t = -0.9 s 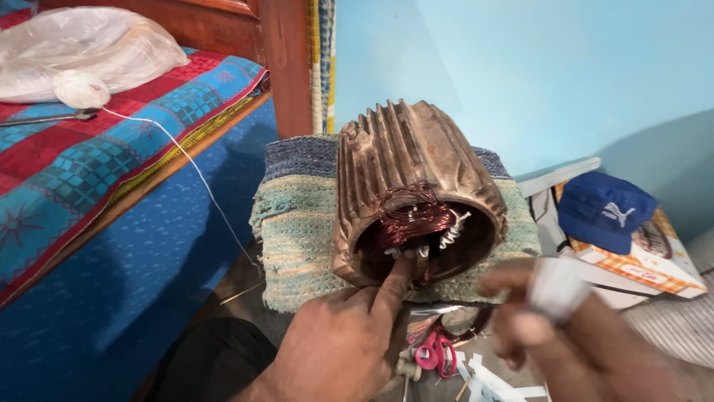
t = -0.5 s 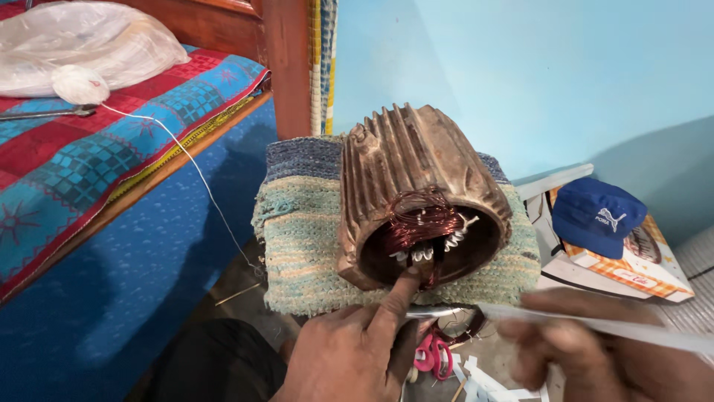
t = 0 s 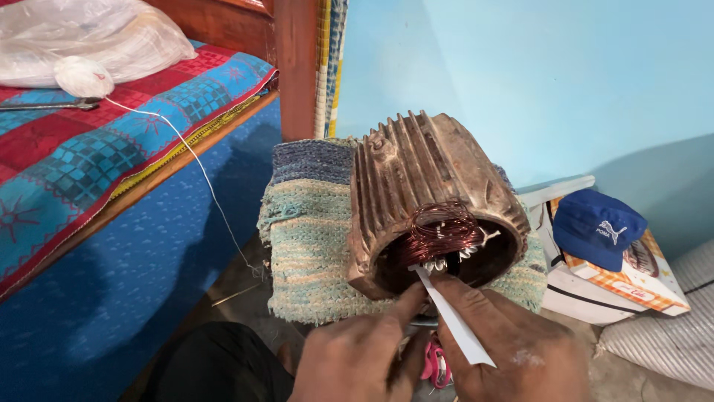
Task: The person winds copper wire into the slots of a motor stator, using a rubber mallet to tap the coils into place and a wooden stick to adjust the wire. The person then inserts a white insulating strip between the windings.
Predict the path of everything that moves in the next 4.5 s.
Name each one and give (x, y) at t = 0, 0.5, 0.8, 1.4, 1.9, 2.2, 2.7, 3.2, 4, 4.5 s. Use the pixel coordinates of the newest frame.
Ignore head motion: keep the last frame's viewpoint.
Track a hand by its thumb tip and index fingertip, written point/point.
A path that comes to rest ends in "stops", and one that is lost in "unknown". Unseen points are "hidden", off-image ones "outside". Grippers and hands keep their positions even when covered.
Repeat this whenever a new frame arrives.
white insulating strip: (453, 317) (439, 332) (431, 339) (431, 337) (423, 335) (425, 330) (421, 324) (429, 308) (429, 292) (421, 305)
left hand: (411, 341)/(409, 279) (406, 316)/(408, 281) (414, 323)/(411, 286) (414, 321)/(413, 274) (402, 321)/(411, 278) (406, 325)/(413, 285) (409, 321)/(412, 272) (411, 311)/(415, 264) (389, 149)/(395, 156) (394, 149)/(403, 147)
right hand: (454, 324)/(446, 276) (455, 366)/(447, 273) (461, 349)/(444, 284) (446, 343)/(429, 283) (438, 391)/(446, 278) (432, 382)/(442, 277) (437, 374)/(436, 273) (447, 359)/(436, 267) (435, 261)/(450, 255) (423, 271)/(441, 254)

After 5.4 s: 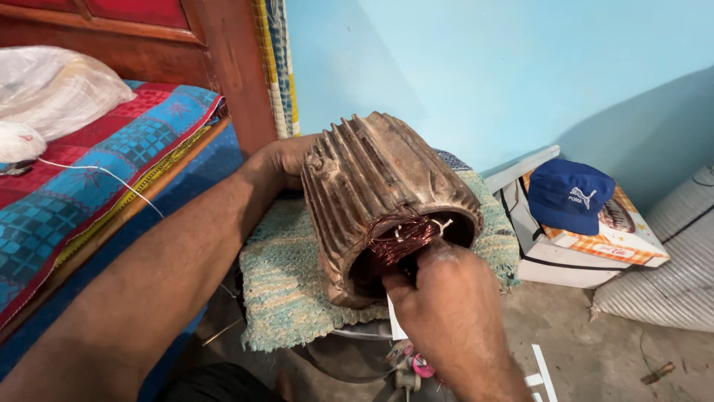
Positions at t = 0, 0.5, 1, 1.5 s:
white insulating strip: (396, 317) (402, 304) (404, 306) hidden
left hand: (348, 165)/(358, 167) (333, 167)/(369, 146) (350, 168)/(367, 161) (346, 164)/(372, 153)
right hand: (390, 279)/(408, 264) (408, 275)/(419, 268) (391, 301)/(413, 269) (397, 278)/(409, 272)

